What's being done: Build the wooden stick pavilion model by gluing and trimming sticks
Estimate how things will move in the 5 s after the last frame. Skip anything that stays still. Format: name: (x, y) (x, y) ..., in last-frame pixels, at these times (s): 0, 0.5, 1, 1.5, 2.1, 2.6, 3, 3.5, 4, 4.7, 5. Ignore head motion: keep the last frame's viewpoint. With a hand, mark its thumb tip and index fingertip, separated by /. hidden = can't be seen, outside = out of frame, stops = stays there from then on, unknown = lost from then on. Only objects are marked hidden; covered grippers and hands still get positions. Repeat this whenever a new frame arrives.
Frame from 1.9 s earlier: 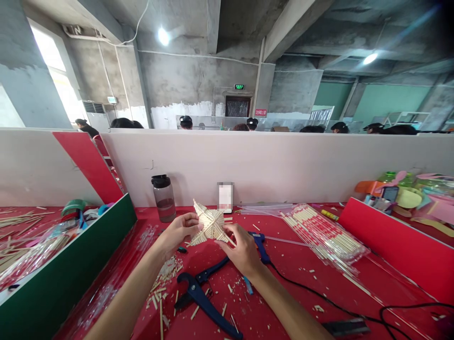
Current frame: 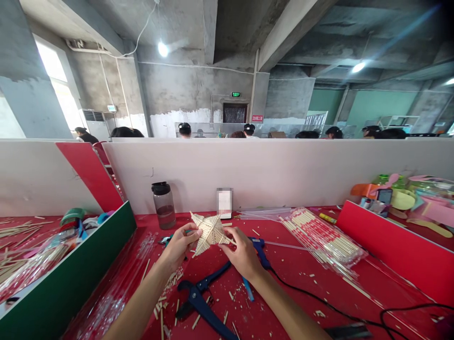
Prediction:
wooden stick pavilion model: (210, 231) (208, 236) (207, 238) (206, 238) (206, 239) (211, 233) (221, 222) (220, 223) (223, 230) (219, 230) (219, 231)
left hand: (204, 231)/(197, 233) (203, 231)/(199, 236) (202, 231)/(200, 235) (201, 231)/(200, 236) (195, 236)/(195, 235) (199, 246)/(197, 244) (212, 243)/(209, 233) (210, 234)/(205, 238) (214, 237)/(210, 244) (212, 236)/(209, 245) (209, 235)/(199, 227)
right hand: (223, 243)/(222, 231) (218, 248)/(218, 235) (217, 249)/(216, 234) (218, 250)/(215, 237) (221, 250)/(218, 239) (221, 248)/(221, 231) (232, 239)/(232, 223) (235, 236)/(235, 221) (233, 233)/(240, 215) (232, 231)/(238, 216) (231, 232)/(237, 218)

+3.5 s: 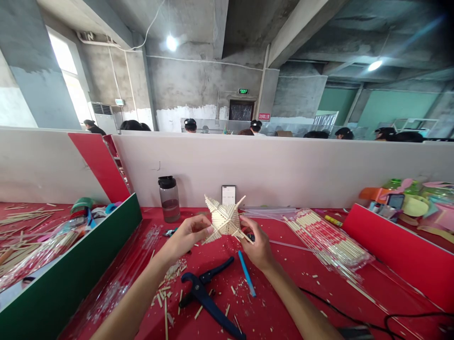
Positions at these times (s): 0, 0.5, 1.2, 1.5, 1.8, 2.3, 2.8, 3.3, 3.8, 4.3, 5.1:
wooden stick pavilion model: (225, 218) (228, 225) (224, 225) (224, 226) (220, 227) (209, 224) (203, 228) (203, 230) (204, 230) (205, 229) (204, 233)
dark blue pipe cutter: (199, 287) (199, 287) (199, 287) (199, 287) (199, 287) (199, 287) (199, 287) (203, 289) (211, 292) (202, 297) (209, 292)
green-handled cutting pliers: (171, 232) (171, 232) (171, 232) (171, 232) (171, 232) (171, 232) (171, 232) (171, 232) (171, 232) (171, 232) (180, 238)
left hand: (216, 228)/(210, 233) (220, 232)/(216, 238) (217, 231)/(214, 239) (214, 229)/(204, 221) (216, 238)/(215, 230) (206, 230)/(199, 236) (202, 236)/(199, 233) (202, 238)/(200, 231) (202, 238)/(201, 232) (201, 241)/(200, 233) (172, 245)/(184, 228)
right hand: (239, 233)/(240, 218) (238, 229)/(245, 211) (237, 227)/(243, 212) (236, 228)/(242, 215) (232, 230)/(238, 220) (242, 222)/(245, 214) outside/(209, 272) (211, 314)/(211, 272) (223, 313)/(219, 291) (201, 333)/(208, 287) (201, 321)/(214, 276)

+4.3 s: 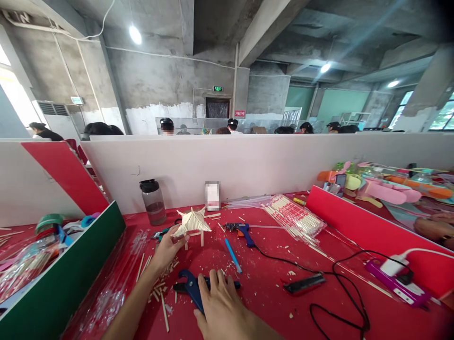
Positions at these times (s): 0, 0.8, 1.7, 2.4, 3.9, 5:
green-handled cutting pliers: (161, 234) (169, 239) (156, 257) (202, 271) (220, 235) (221, 241)
left hand: (191, 236)/(189, 230) (162, 247)/(172, 230) (148, 256)/(151, 251) (195, 275)/(199, 276) (198, 221)/(205, 224) (199, 222)/(205, 224)
right hand: (198, 314)/(201, 276) (197, 305)/(205, 266) (187, 282)/(191, 239) (197, 298)/(186, 272) (225, 238)/(226, 239) (223, 246)/(227, 249)

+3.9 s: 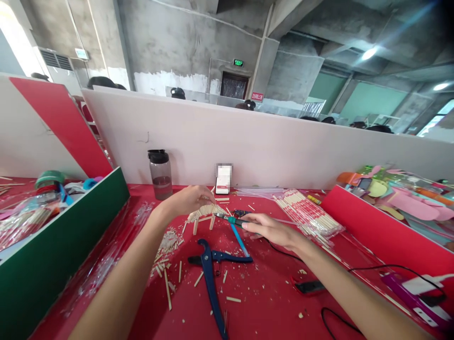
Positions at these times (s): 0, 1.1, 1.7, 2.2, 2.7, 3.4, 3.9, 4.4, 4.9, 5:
right hand: (241, 225)/(238, 225) (236, 233)/(238, 235) (236, 233)/(232, 227) (233, 232)/(230, 225) (229, 229)/(228, 225) (229, 226)/(230, 226) (230, 226)/(231, 226) (227, 221)/(228, 222) (227, 221)/(233, 223) (228, 222)/(233, 222)

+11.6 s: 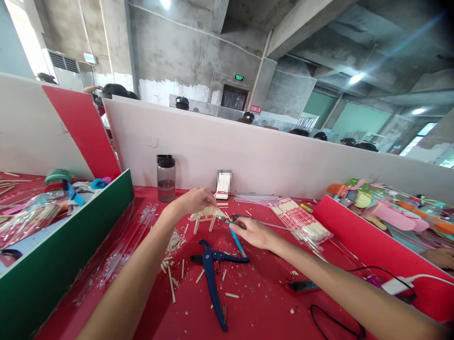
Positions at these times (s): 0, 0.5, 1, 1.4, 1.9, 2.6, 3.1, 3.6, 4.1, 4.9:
green-handled cutting pliers: (232, 222) (231, 221) (231, 223) (232, 224) (233, 227) (232, 224) (230, 223) (229, 223) (229, 223) (235, 250)
left hand: (208, 205)/(217, 208) (209, 204)/(216, 208) (209, 204)/(216, 207) (208, 204)/(216, 208) (208, 204)/(216, 208) (209, 204)/(217, 208) (210, 204)/(217, 208) (210, 204)/(216, 208) (208, 203)/(216, 208) (210, 204)/(211, 198)
right hand: (230, 225)/(233, 228) (229, 223)/(234, 227) (229, 224)/(234, 230) (229, 226)/(234, 226) (230, 234)/(234, 231) (228, 229)/(232, 228) (226, 228)/(230, 227) (226, 226)/(230, 227) (226, 226)/(232, 227) (234, 257)/(237, 242)

